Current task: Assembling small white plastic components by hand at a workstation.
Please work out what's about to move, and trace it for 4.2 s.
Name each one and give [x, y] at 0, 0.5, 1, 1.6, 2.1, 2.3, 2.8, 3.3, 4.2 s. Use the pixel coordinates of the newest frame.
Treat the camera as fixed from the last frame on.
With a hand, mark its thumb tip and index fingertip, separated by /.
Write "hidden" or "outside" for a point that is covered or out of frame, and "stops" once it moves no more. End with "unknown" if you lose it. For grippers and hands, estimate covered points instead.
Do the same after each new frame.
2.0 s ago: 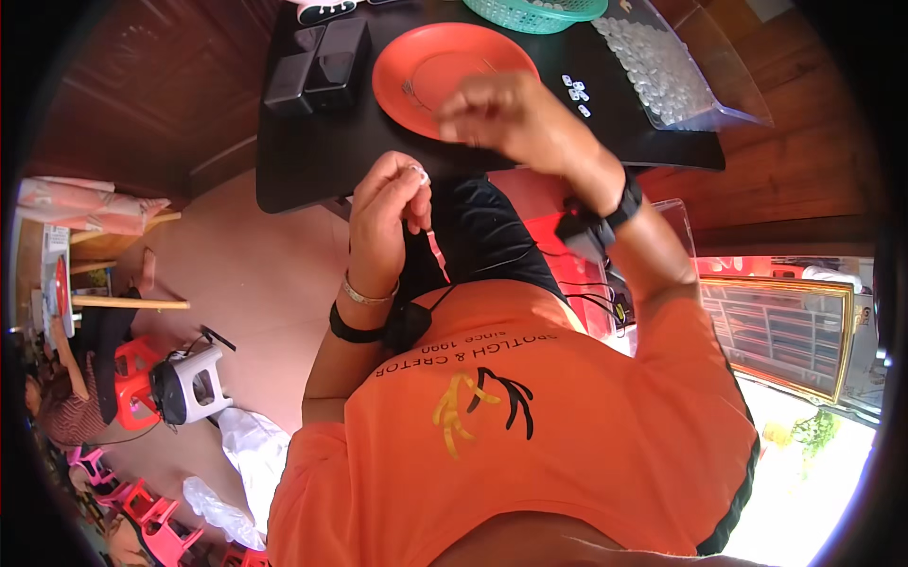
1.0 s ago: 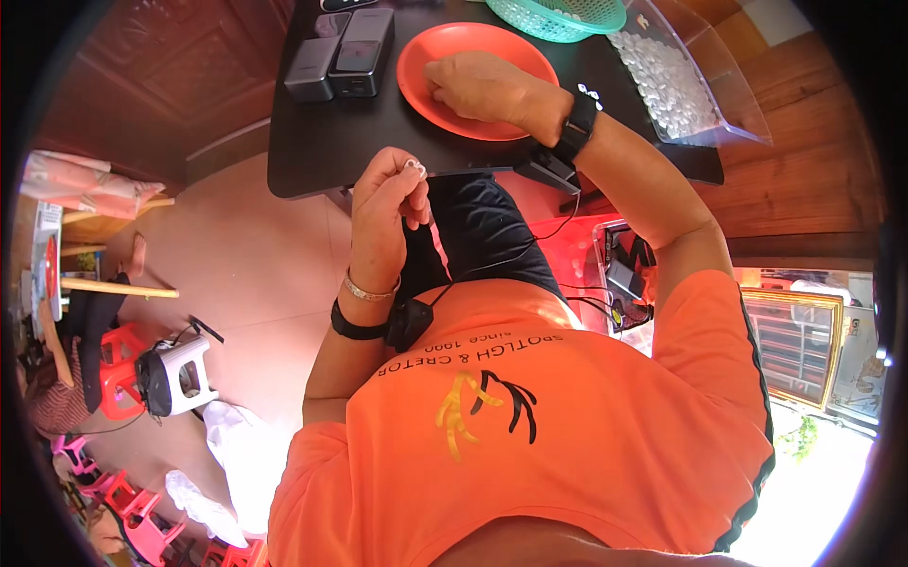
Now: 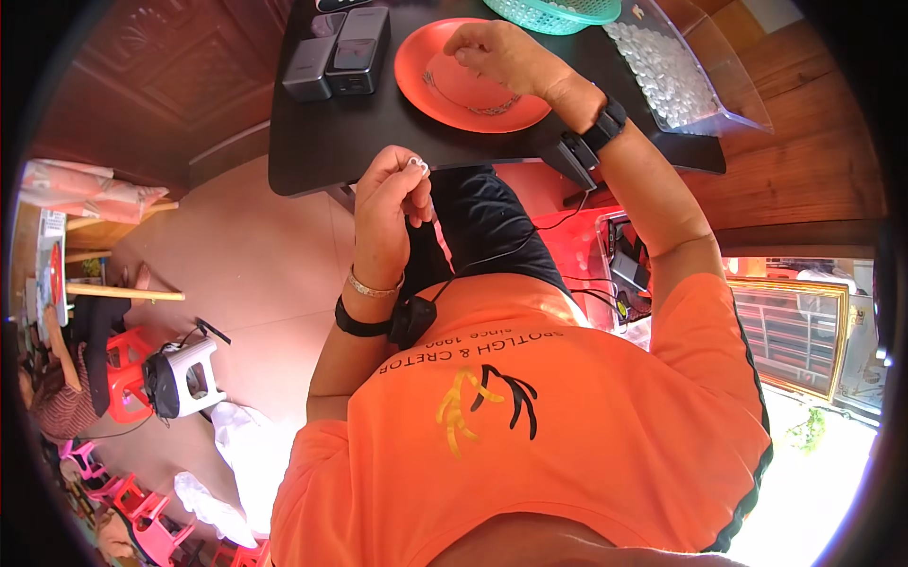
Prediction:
white two-hole plastic insert: [418, 164] [460, 146] [473, 153] [460, 152] [414, 119] [417, 127] [418, 127] [417, 123] [443, 118]
small metal spring: hidden [477, 129] hidden hidden [417, 110] [421, 120] [424, 120] [422, 115] [448, 110]
left hand: [417, 164]/[421, 177] [457, 146]/[462, 160] [470, 151]/[469, 173] [466, 148]/[467, 165] [408, 118]/[415, 130] [410, 126]/[414, 136] [412, 130]/[420, 137] [413, 124]/[417, 133] [439, 113]/[447, 128]
right hand: [461, 53]/[453, 45] [480, 113]/[486, 135] [474, 135]/[481, 151] [467, 146]/[486, 152] outside [542, 11]/[542, 7] [527, 6]/[519, 3] [533, 21]/[526, 22] [512, 90]/[496, 78]

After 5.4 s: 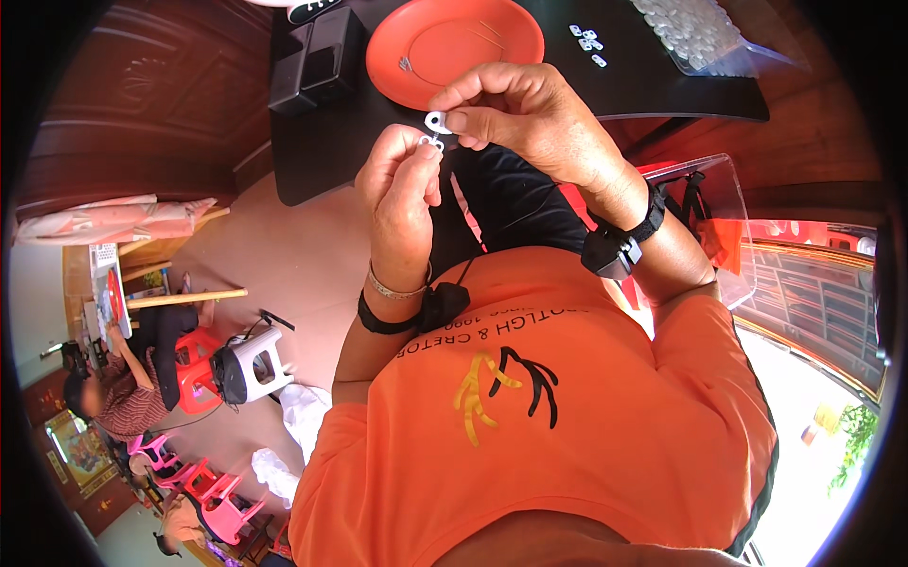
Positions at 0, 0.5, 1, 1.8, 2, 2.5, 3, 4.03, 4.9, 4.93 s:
left hand: [425, 146]/[435, 162] [431, 145]/[437, 162] [435, 150]/[441, 164] [439, 150]/[445, 165] [436, 146]/[443, 163] [413, 139]/[440, 155] [419, 141]/[441, 151] [416, 139]/[443, 144] [419, 139]/[447, 164] [417, 137]/[445, 163]
right hand: [453, 120]/[437, 112] [456, 122]/[442, 116] [459, 125]/[445, 120] [457, 132]/[445, 126] [453, 136]/[441, 128] [444, 160]/[436, 131] [448, 158]/[435, 130] [456, 146]/[445, 128] [463, 141]/[451, 131] [464, 141]/[451, 130]

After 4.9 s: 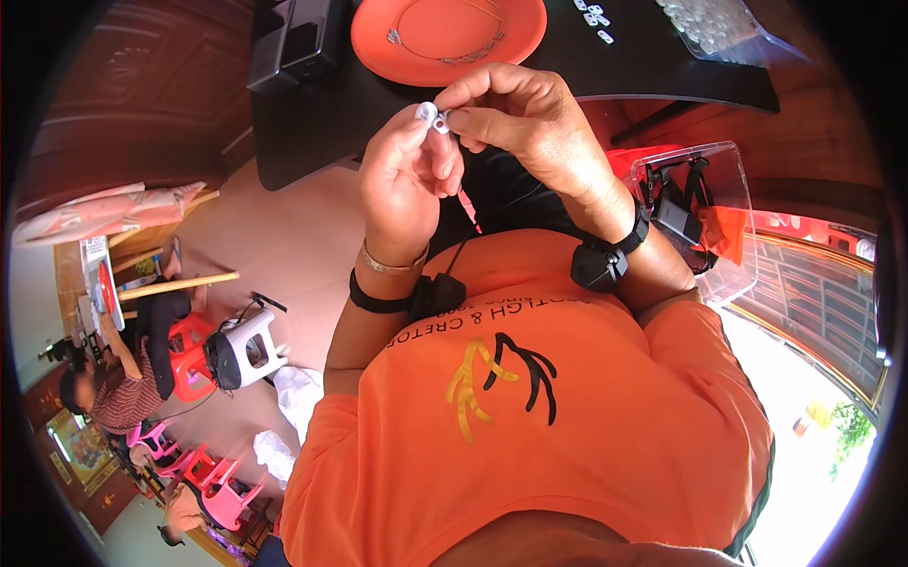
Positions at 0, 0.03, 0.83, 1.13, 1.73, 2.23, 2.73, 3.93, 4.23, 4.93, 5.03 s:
white two-hole plastic insert: [441, 125] [441, 124] [490, 91] [504, 59] [472, 30] stops
white rounded plastic shell: [426, 113] [424, 112] outside outside [389, 10] [384, 7] [392, 7] [396, 12] [395, 3] stops
wooden toothpick: [488, 5] [488, 5] [488, 5] [488, 5] hidden hidden outside [415, 4] outside hidden hidden
left hand: [409, 117]/[439, 145] [407, 115]/[437, 143] outside/[402, 11] outside/[398, 13] [382, 15]/[401, 37] [375, 8]/[390, 36] [384, 9]/[398, 33] [388, 15]/[400, 24] [389, 1]/[402, 17] [388, 9]/[400, 30] [387, 9]/[399, 31]
right hand: [458, 120]/[444, 109] [458, 119]/[444, 107] [505, 95]/[498, 85] [514, 58]/[508, 49] [486, 9]/[488, 5] [475, 3]/outside outside outside outside [475, 18]/[469, 10] [481, 28]/[477, 20]

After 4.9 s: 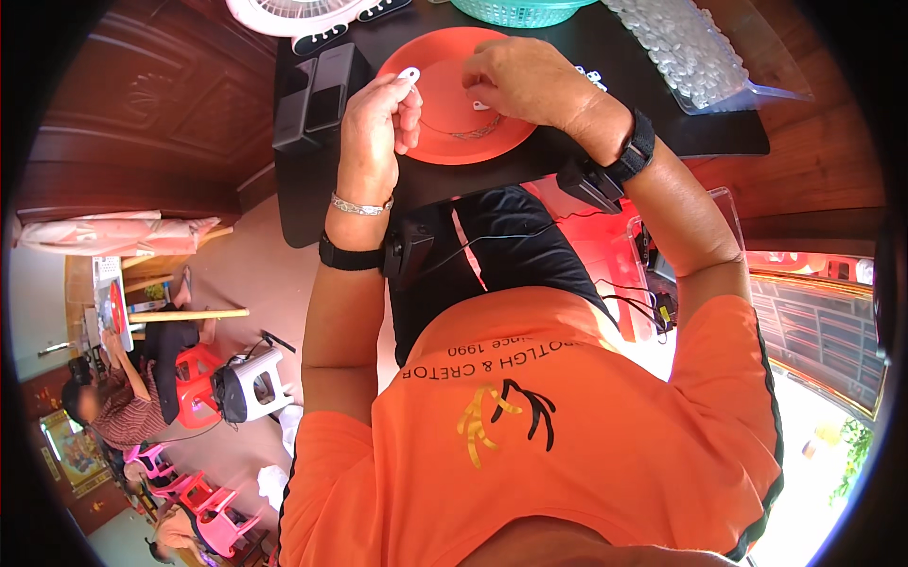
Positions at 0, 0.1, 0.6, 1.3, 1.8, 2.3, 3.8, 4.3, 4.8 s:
white two-hole plastic insert: [480, 105] [480, 105] [480, 105] [480, 105] [480, 105] hidden [433, 160] [438, 166] [442, 168]
white rounded plastic shell: [409, 77] [407, 74] [421, 72] [429, 52] [428, 60] [427, 69] stops
left hand: [403, 80]/[414, 102] [402, 80]/[413, 103] [424, 81]/[432, 98] [410, 85]/[419, 100] [409, 76]/[422, 85] [380, 115]/[399, 127] [424, 163]/[442, 180] [430, 168]/[446, 176] [434, 172]/[443, 185]
right hand: [482, 86]/[476, 77] [488, 95]/[484, 87] [424, 75]/[425, 73] [432, 51]/[433, 47] [421, 75]/[417, 70] [485, 95]/[487, 89] [424, 128]/[445, 152] [422, 146]/[444, 166] [425, 153]/[447, 166]

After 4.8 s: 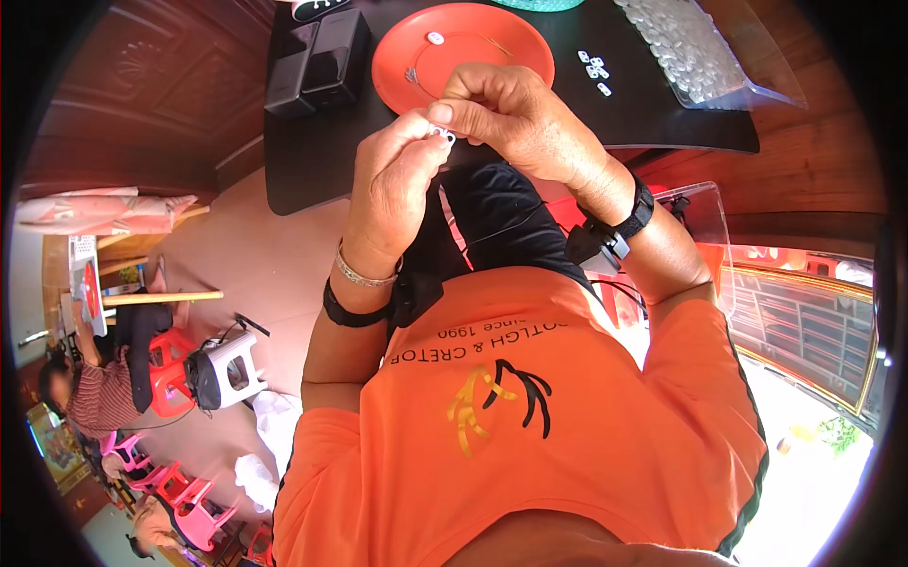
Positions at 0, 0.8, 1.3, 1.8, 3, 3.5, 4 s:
white two-hole plastic insert: [444, 135] [438, 167] [440, 175] [428, 175] [444, 187] [447, 190] [455, 183]
left hand: [439, 135]/[446, 150] [430, 167]/[443, 184] [434, 176]/[438, 195] [426, 180]/[430, 197] [442, 188]/[443, 214] [445, 192]/[450, 213] [450, 184]/[447, 210]
right hand: [433, 114]/[452, 131] [449, 149]/[457, 162] [465, 174]/[457, 173] [470, 170]/[458, 171] [457, 166]/[455, 183] [453, 171]/[455, 186] [464, 162]/[460, 173]

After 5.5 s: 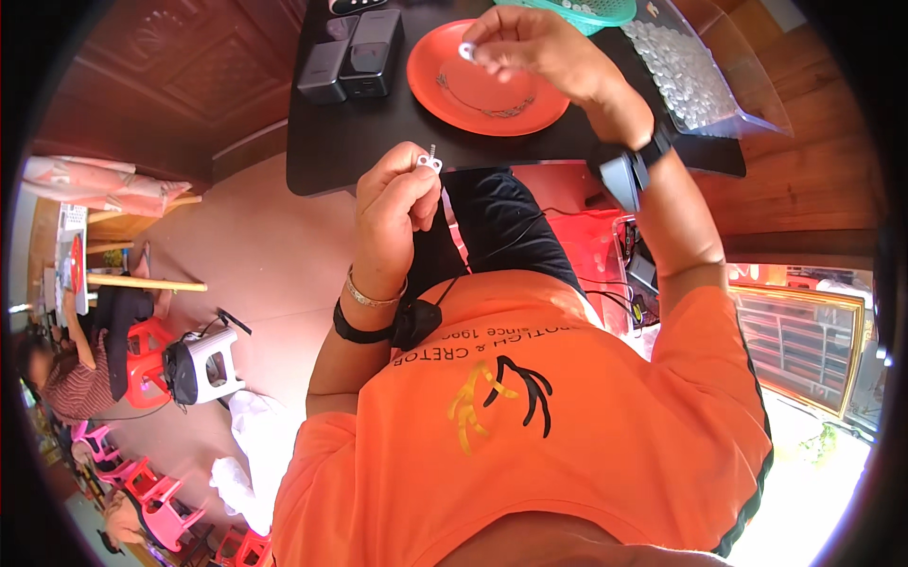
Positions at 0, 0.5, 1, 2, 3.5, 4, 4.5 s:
white two-hole plastic insert: [430, 164] [470, 152] [482, 160] [483, 163] [461, 159] [462, 165] [473, 170]
white rounded plastic shell: [468, 51] [497, 146] [491, 157] [490, 162] [487, 168] [480, 158] [491, 149]
small metal spring: [433, 150] [475, 140] [482, 143] [494, 151] [464, 144] [464, 152] [477, 161]
left hand: [427, 168]/[426, 191] [466, 156]/[467, 173] [483, 164]/[477, 170] [488, 170]/[488, 182] [452, 160]/[463, 183] [452, 169]/[472, 186] [463, 175]/[458, 199]
right hand: [480, 53]/[472, 49] [510, 150]/[498, 134] [502, 163]/[489, 150] [499, 162]/[487, 163] [489, 175]/[480, 158] [491, 166]/[486, 149] [508, 150]/[498, 140]

